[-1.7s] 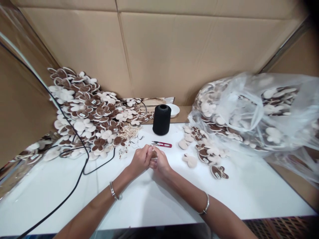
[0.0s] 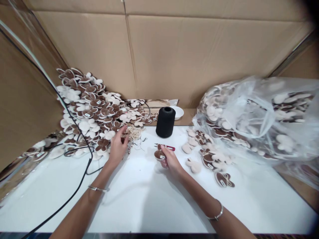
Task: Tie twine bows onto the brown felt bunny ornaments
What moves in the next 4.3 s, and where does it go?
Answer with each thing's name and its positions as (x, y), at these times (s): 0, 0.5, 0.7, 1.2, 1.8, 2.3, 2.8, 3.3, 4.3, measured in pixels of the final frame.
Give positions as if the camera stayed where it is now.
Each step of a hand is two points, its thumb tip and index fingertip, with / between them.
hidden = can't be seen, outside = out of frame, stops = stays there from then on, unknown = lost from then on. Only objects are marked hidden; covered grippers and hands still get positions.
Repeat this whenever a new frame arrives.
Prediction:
brown felt bunny ornament: (159, 155) (157, 155) (156, 153) (155, 149) (153, 149) (153, 150) (156, 153) (155, 154) (151, 148)
red thread snips: (166, 147) (166, 147) (166, 147) (166, 147) (164, 146) (167, 144) (164, 148) (162, 148) (151, 160)
left hand: (128, 135)/(128, 126) (152, 151)/(154, 150) (154, 152)/(155, 150) (153, 151)/(150, 147) (153, 152)/(152, 150) (153, 152)/(151, 148) (156, 152)/(157, 155) (155, 153)/(154, 156) (151, 149)/(152, 152)
right hand: (161, 145)/(162, 154) (157, 148)/(157, 154) (158, 147)/(157, 153) (156, 152)/(157, 153) (170, 150)/(164, 144) (168, 149)/(168, 149) (158, 148)/(159, 151) (159, 147)/(161, 150) (155, 151)/(153, 163)

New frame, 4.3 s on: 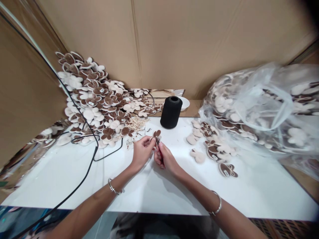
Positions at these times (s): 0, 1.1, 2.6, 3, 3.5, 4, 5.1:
brown felt bunny ornament: (156, 138) (155, 138) (151, 143) (151, 143) (152, 142) (155, 144) (156, 141)
red thread snips: (159, 149) (160, 149) (163, 149) (162, 149) (160, 148) (161, 145) (175, 134)
left hand: (156, 139)/(157, 142) (156, 140)/(155, 135) (154, 142)/(156, 139) (154, 144)/(156, 140) (154, 143)/(155, 143) (158, 147)/(159, 149) (159, 145)/(159, 135)
right hand: (160, 141)/(158, 152) (162, 141)/(159, 152) (163, 142)/(162, 154) (162, 142)/(161, 155) (161, 143)/(162, 153) (163, 141)/(163, 152) (174, 136)/(174, 133)

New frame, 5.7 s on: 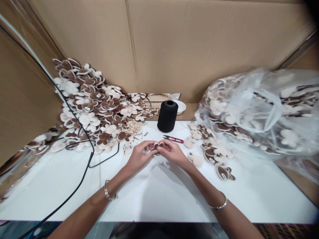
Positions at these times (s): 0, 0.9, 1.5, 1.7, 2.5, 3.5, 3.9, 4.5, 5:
brown felt bunny ornament: (157, 147) (157, 150) (157, 148) (157, 148) (158, 149) (157, 150) (159, 148) (158, 149) (156, 154)
left hand: (157, 150)/(157, 145) (156, 148)/(157, 151) (155, 150)/(156, 148) (154, 149)/(155, 150) (153, 144)/(154, 147) (153, 147)/(154, 149) (154, 146)/(153, 148) (156, 151)/(157, 149) (155, 147)/(155, 150)
right hand: (158, 147)/(157, 147) (161, 147)/(160, 148) (160, 147)/(158, 147) (160, 148)/(158, 148) (164, 149)/(158, 150) (161, 150)/(159, 145) (164, 148)/(158, 147) (163, 152)/(159, 152) (161, 153)/(159, 154)

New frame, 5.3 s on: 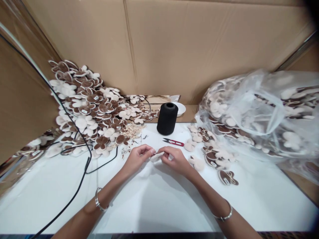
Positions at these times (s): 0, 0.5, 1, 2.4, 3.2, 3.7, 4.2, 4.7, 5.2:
brown felt bunny ornament: (157, 157) (159, 155) (158, 152) (158, 154) (159, 154) (159, 157) (156, 162) (156, 166) (158, 165)
left hand: (155, 150)/(154, 153) (156, 154)/(154, 159) (157, 153)/(155, 157) (156, 155)/(155, 162) (154, 152)/(152, 159) (158, 160)/(165, 156) (157, 156)/(158, 160) (157, 156)/(154, 160) (155, 155)/(151, 158)
right hand: (163, 156)/(158, 155) (164, 155)/(158, 156) (157, 158)/(155, 149) (158, 159)/(154, 149) (160, 154)/(158, 146) (159, 158)/(156, 150) (157, 159)/(155, 153) (158, 161)/(155, 157) (158, 161)/(159, 157)

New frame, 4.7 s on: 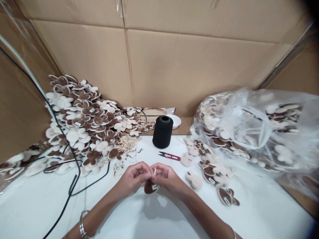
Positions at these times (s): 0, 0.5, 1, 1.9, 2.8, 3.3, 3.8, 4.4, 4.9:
brown felt bunny ornament: (151, 185) (152, 184) (165, 159) (156, 167) (152, 173) (149, 171) (151, 169) (152, 168) (153, 166)
left hand: (151, 173)/(148, 178) (149, 172)/(145, 176) (137, 156)/(135, 158) (148, 166)/(149, 164) (151, 168)/(147, 174) (149, 165)/(144, 174) (150, 167)/(148, 169) (155, 177)/(149, 179) (152, 175)/(150, 183)
right hand: (152, 179)/(150, 174) (153, 179)/(154, 174) (171, 158)/(170, 154) (161, 165)/(161, 163) (154, 170)/(157, 175) (152, 171)/(156, 180) (154, 167)/(157, 178) stops

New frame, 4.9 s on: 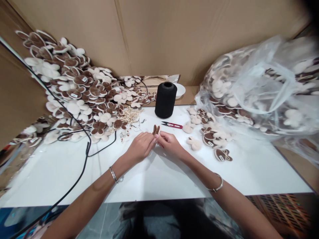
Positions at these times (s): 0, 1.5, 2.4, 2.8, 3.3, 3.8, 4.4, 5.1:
brown felt bunny ornament: (156, 133) (158, 131) (155, 132) (160, 126) (156, 131) (156, 128) (156, 144) (156, 139)
left hand: (155, 140)/(154, 146) (155, 131)/(152, 140) (153, 130)/(149, 138) (134, 124)/(130, 131) (128, 124)/(126, 129) (147, 145)/(145, 147) (153, 142)/(153, 138) (152, 139)/(154, 137)
right hand: (156, 135)/(162, 143) (157, 132)/(160, 139) (156, 128)/(160, 135) (164, 124)/(168, 130) (159, 128)/(163, 135) (160, 128)/(162, 135) (159, 141)/(164, 147) (163, 138)/(157, 138)

